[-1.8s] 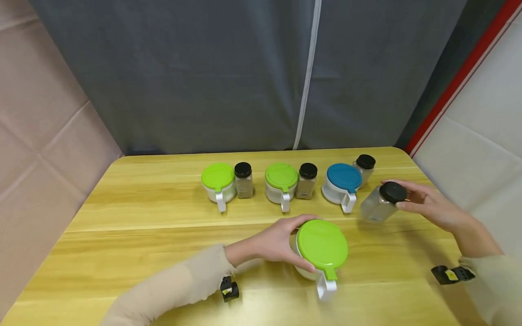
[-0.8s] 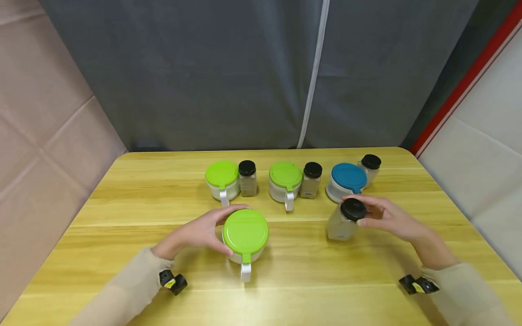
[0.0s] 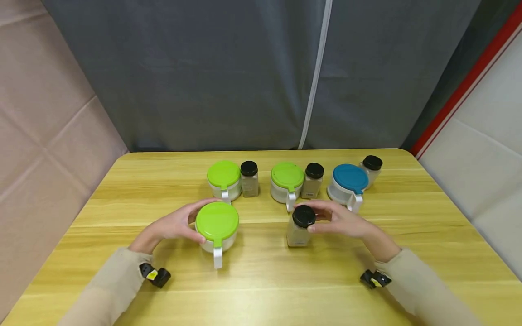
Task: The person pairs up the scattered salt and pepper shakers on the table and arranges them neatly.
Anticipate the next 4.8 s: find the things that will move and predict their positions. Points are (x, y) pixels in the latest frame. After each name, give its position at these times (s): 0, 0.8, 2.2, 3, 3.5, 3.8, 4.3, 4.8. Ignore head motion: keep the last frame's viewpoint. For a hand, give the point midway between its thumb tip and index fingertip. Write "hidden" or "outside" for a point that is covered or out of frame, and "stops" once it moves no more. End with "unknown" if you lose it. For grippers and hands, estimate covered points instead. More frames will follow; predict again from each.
black-capped glass shaker: (301, 226) (266, 223) (251, 220) stops
left hand: (213, 220) (210, 218) (211, 215) (210, 214) (210, 213) (205, 207) (203, 196) (224, 206)
right hand: (304, 219) (265, 217) (248, 213) (245, 214) (246, 212) (252, 211) (278, 209) (303, 201)

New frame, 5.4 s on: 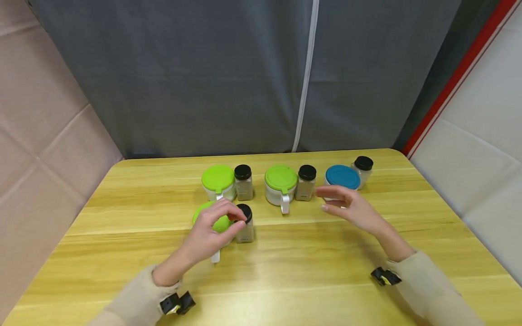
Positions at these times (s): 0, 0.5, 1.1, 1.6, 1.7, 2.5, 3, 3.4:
left hand: (244, 224) (273, 238) (295, 254) (309, 257) (312, 255) (322, 230) (326, 216) (327, 204)
right hand: (321, 199) (342, 197) (358, 197) (373, 195) (377, 195) (386, 187) (382, 182) (378, 179)

